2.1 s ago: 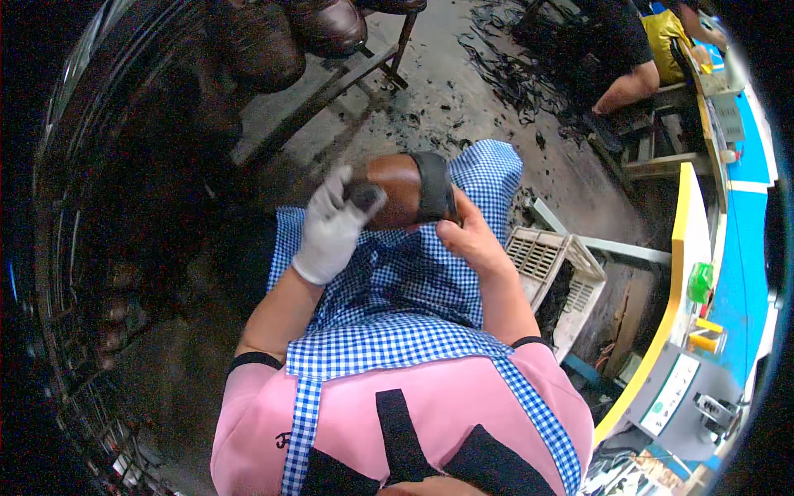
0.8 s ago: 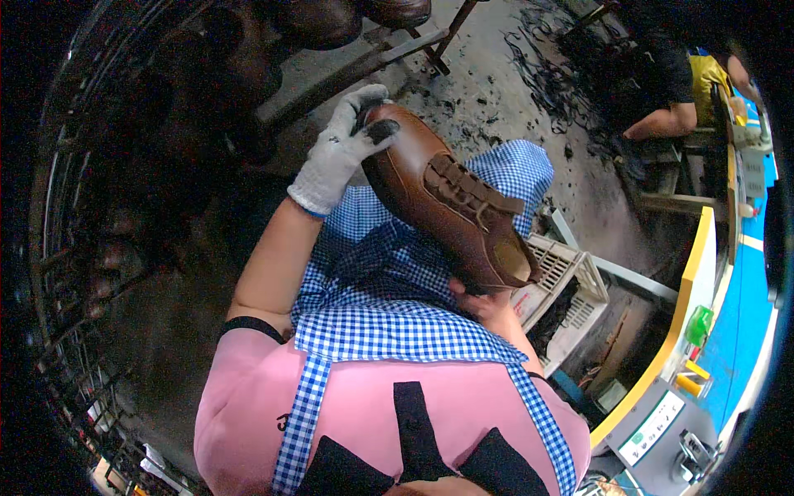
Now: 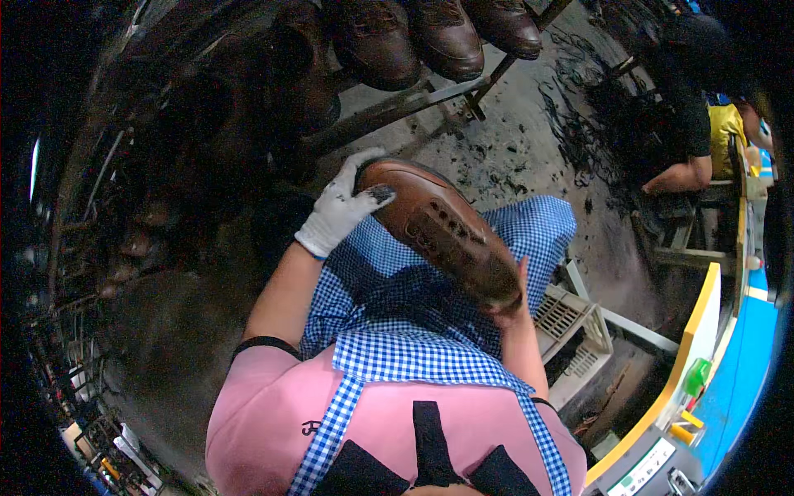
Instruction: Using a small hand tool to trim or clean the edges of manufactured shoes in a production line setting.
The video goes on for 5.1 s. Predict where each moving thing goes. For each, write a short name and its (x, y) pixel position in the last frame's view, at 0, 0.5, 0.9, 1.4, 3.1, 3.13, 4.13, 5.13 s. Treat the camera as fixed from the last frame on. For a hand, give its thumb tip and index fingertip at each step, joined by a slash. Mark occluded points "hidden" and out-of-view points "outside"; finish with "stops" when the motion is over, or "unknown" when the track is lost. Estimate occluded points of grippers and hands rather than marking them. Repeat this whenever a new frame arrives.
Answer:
brown leather shoe: (440, 233) (358, 130) (349, 132) stops
brown leather shoe: hidden hidden hidden (389, 191) (477, 263) (477, 262) (324, 170) (279, 167)
small trimming knife: hidden (491, 246) (486, 254) (470, 240) hidden hidden (379, 207) (333, 213)
left hand: (387, 198)/(379, 158) (361, 153)/(357, 148) (323, 162)/(309, 145) (362, 195)/(379, 175) (458, 260)/(453, 162) (459, 258)/(456, 162) (319, 188)/(326, 180) (236, 238)/(231, 216)
right hand: (520, 259)/(486, 255) (501, 223)/(477, 225) (492, 230)/(473, 235) (452, 247)/(445, 226) (530, 287)/(494, 254) (533, 284)/(496, 252) (386, 220)/(371, 226) (330, 246)/(322, 221)

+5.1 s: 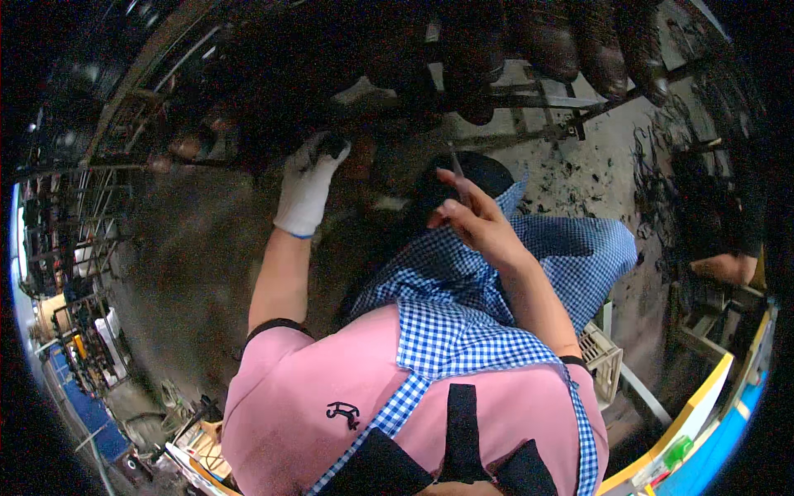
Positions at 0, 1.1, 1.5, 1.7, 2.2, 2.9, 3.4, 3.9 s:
brown leather shoe: (354, 161) (440, 206) (473, 240) (478, 228) (466, 201) (375, 180) hidden hidden
small trimming knife: (458, 171) hidden hidden hidden hidden (416, 199) (449, 206) (433, 192)
left hand: (335, 159)/(336, 135) (345, 211)/(318, 172) (417, 246)/(394, 150) (429, 246)/(413, 145) (397, 180)/(394, 129) (386, 188)/(383, 168) (327, 118)/(310, 108) (315, 188)/(309, 167)
right hand: (447, 202)/(439, 175) (521, 251)/(500, 206) (544, 250)/(513, 229) (542, 251)/(511, 236) (525, 253)/(491, 254) (411, 215)/(410, 192) (436, 226)/(423, 226) (414, 223)/(408, 192)

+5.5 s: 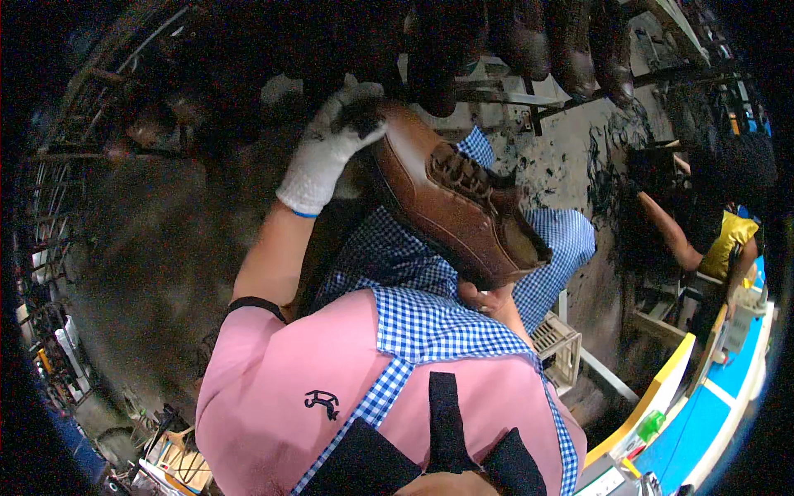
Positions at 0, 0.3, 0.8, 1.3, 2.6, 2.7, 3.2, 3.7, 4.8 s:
brown leather shoe: (453, 198) (454, 214) (472, 226) (461, 204) (368, 192) (365, 200) (360, 182) (362, 185) (373, 193)
small trimming knife: hidden hidden hidden hidden hidden hidden (406, 246) (415, 250) (426, 258)
left hand: (378, 132)/(372, 91) (406, 189)/(384, 103) (438, 205)/(429, 120) (386, 124)/(394, 113) (307, 208)/(344, 176) (328, 224)/(366, 206) (374, 243)/(395, 225) (383, 247)/(398, 231) (400, 262)/(422, 240)
right hand: (515, 249)/(465, 245) (455, 270)/(467, 230) (477, 254)/(486, 219) (518, 251)/(478, 240) (413, 249)/(436, 185) (428, 249)/(436, 206) (444, 232)/(431, 212) (441, 230)/(442, 210) (447, 239)/(455, 220)

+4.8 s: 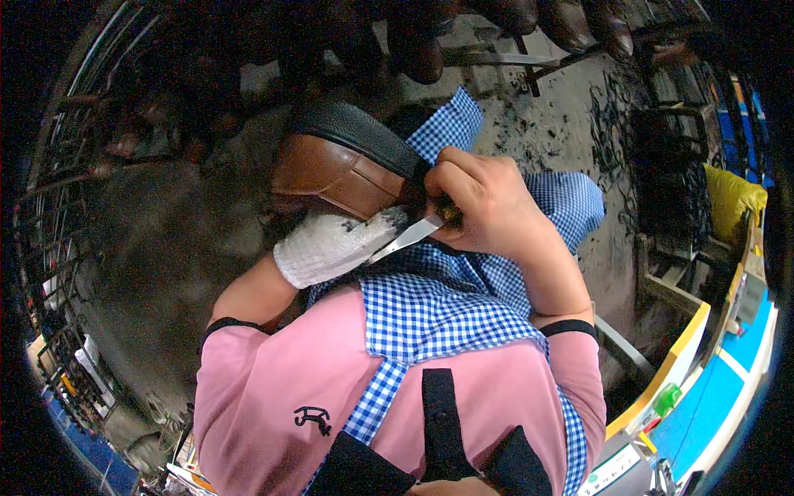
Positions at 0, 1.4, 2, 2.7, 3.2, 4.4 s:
brown leather shoe: (350, 167) (295, 186) (247, 145) hidden hidden hidden
brown leather shoe: hidden hidden hidden hidden (280, 173) (446, 179)
small trimming knife: (413, 233) (349, 158) (405, 135) (426, 148) (366, 165) hidden
left hand: (388, 239)/(410, 213) (232, 199)/(216, 191) (259, 202)/(245, 196) (215, 137)/(204, 138) (244, 197)/(252, 162) (384, 184)/(363, 88)
right hand: (436, 210)/(442, 188) (349, 194)/(357, 157) (388, 164)/(382, 138) (411, 170)/(402, 163) (352, 196)/(348, 159) (488, 219)/(476, 190)

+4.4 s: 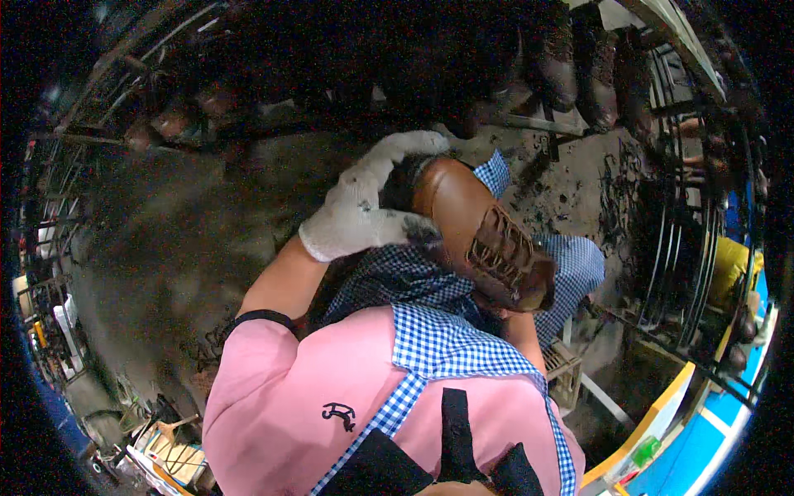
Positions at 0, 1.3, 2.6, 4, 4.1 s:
brown leather shoe: hidden hidden (395, 205) (488, 237) (488, 236)
left hand: (435, 231)/(432, 142) (249, 124)/(246, 128) (378, 280)/(385, 262) (451, 225)/(458, 147) (457, 230)/(465, 151)
right hand: (503, 273)/(495, 245) (405, 249)/(404, 225) (460, 243)/(460, 209) (522, 268)/(495, 257) (519, 268)/(495, 257)

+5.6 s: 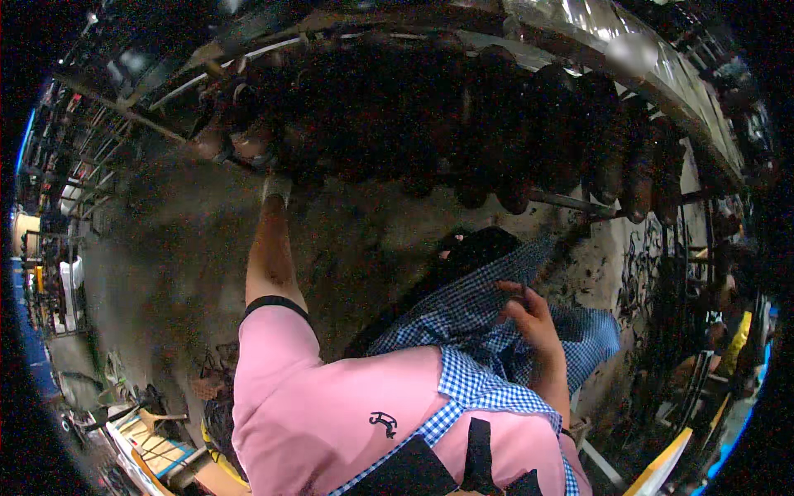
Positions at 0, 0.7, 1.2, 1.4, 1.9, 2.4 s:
small trimming knife: (524, 295) hidden hidden hidden (666, 159) hidden
metal shoe rack: (416, 112) (416, 112) (514, 103) (501, 104) (444, 90) (338, 150)
left hand: (290, 164)/(285, 143) (401, 163)/(403, 141) (448, 153)/(429, 121) (428, 153)/(411, 126) (311, 162)/(330, 149) (183, 236)/(194, 213)
right hand: (506, 306)/(502, 286) (659, 236)/(656, 232) (702, 197)/(706, 200) (699, 200)/(703, 202) (669, 166)/(672, 168) (594, 131)/(603, 131)

